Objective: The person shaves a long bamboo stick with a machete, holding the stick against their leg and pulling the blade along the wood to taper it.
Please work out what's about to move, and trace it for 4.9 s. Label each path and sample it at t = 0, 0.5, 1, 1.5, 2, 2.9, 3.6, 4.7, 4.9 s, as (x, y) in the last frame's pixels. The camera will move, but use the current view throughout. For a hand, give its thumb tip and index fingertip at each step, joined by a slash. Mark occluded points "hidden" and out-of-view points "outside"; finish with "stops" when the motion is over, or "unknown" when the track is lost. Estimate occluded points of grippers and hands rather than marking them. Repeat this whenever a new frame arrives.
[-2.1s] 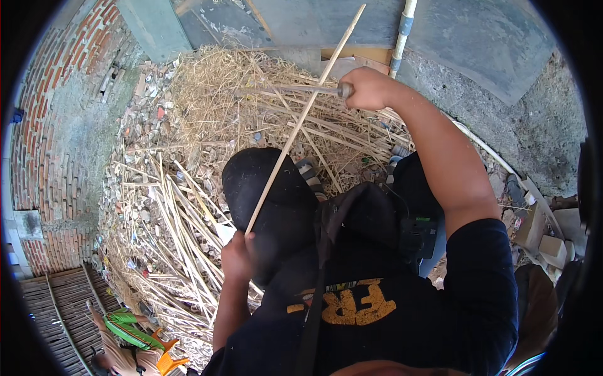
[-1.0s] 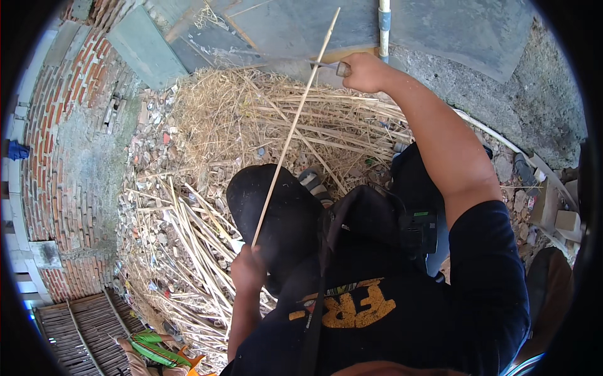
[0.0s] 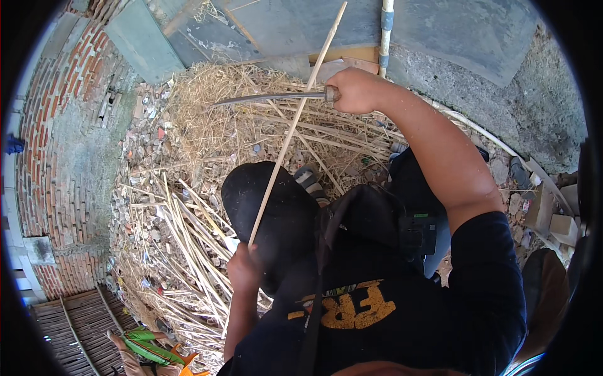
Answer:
long thin bamboo stick: (293, 125) (294, 128) (295, 126) (296, 124) (295, 124) (293, 123) (281, 132) (283, 129) (287, 128)
machete: (283, 95) (279, 112) (279, 122) (282, 133) (283, 118) (279, 111) (285, 97) (296, 35) (286, 39)
left hand: (253, 246)/(249, 252) (255, 247)/(249, 251) (255, 244)/(249, 248) (254, 244)/(249, 248) (253, 244)/(249, 247) (252, 242)/(249, 249) (244, 262)/(245, 270) (253, 260)/(244, 251) (252, 255)/(250, 253)
right hand: (340, 105)/(340, 98) (338, 114)/(330, 110) (340, 112)/(337, 105) (343, 115)/(337, 109) (345, 107)/(340, 98) (339, 102)/(334, 91) (346, 103)/(341, 93) (314, 90)/(303, 73) (316, 85)/(308, 66)

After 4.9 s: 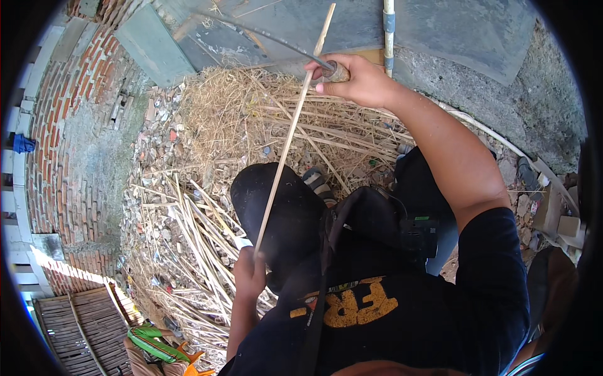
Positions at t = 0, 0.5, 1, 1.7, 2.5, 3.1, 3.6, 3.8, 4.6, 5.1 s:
long thin bamboo stick: (292, 130) (291, 131) (292, 140) (299, 142) stops
machete: (287, 45) (284, 111) (289, 104) (298, 107) (291, 126) (304, 80) (301, 79) (287, 133) (297, 87) (294, 102)
right hand: (318, 88)/(309, 70) (338, 116)/(337, 106) (342, 110)/(341, 104) (346, 120)/(345, 112) (344, 115)/(342, 107) (350, 95)/(349, 87) (346, 99)/(346, 92) (343, 120)/(340, 112) (352, 95)/(350, 91) (351, 99)/(349, 94)

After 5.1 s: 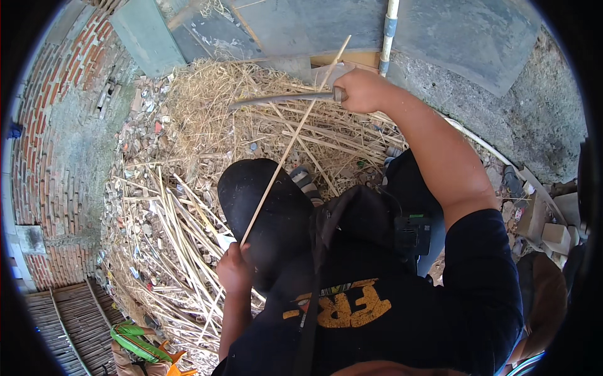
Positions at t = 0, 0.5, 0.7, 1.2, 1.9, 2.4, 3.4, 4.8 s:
long thin bamboo stick: (292, 142) (291, 139) (295, 141) (297, 138) (299, 139) (300, 136) (304, 147) (296, 136)
machete: (292, 97) (283, 114) (312, 75) (308, 79) (315, 69) (319, 69) (336, 57) (296, 98)
right hand: (351, 99)/(348, 93) (343, 109)/(340, 102) (357, 92)/(350, 88) (359, 93)/(359, 88) (362, 92)/(360, 86) (365, 90)/(363, 84) (376, 79)/(376, 75) (350, 103)/(349, 90)

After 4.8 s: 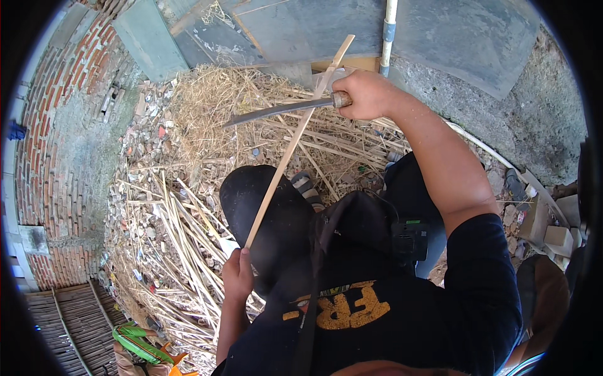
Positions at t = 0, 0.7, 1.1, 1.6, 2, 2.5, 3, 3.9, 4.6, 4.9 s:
machete: (292, 106) (296, 89) (309, 71) (299, 82) (319, 61) (322, 52) (329, 63) (310, 58) (302, 86) (286, 98)
right hand: (344, 110)/(344, 97) (342, 103)/(342, 93) (357, 93)/(354, 84) (350, 97)/(352, 90) (359, 84)/(361, 78) (362, 85)/(359, 77) (368, 84)/(365, 77) (360, 87)/(360, 79) (352, 100)/(351, 89) (344, 105)/(344, 95)

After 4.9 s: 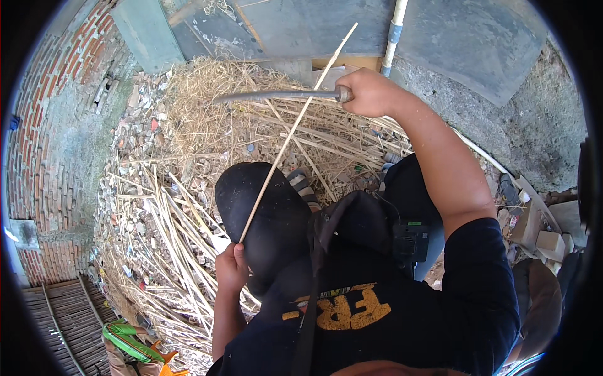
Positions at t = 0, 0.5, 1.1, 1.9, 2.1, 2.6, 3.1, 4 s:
machete: (290, 93) (289, 115) (310, 61) (316, 68) (313, 72) (291, 84) (291, 100) (303, 79)
right hand: (350, 103)/(350, 94) (349, 108)/(347, 98) (357, 94)/(356, 85) (358, 94)/(358, 89) (355, 94)/(357, 87) (349, 95)/(348, 87) (354, 97)/(351, 88) (359, 89)/(355, 81)

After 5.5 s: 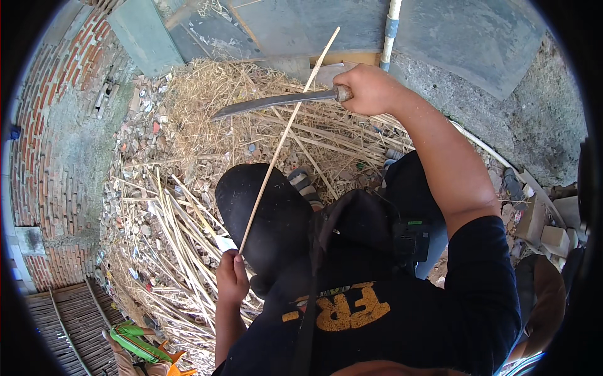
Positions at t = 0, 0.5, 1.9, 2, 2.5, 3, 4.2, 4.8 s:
machete: (287, 99) (289, 102) (297, 69) (283, 105) (282, 112) (279, 93) (261, 135) (285, 89)
left hand: (238, 255)/(239, 255) (242, 247)/(241, 259) (238, 244)/(241, 257) (239, 244)/(241, 257) (236, 242)/(242, 255) (238, 243)/(243, 258) (240, 242)/(243, 256) (245, 246)/(245, 255)
right hand: (350, 103)/(347, 95) (347, 105)/(346, 95) (348, 90)/(344, 81) (344, 98)/(338, 88) (343, 107)/(340, 98) (335, 111)/(332, 101) (325, 121)/(319, 112) (340, 99)/(336, 82)

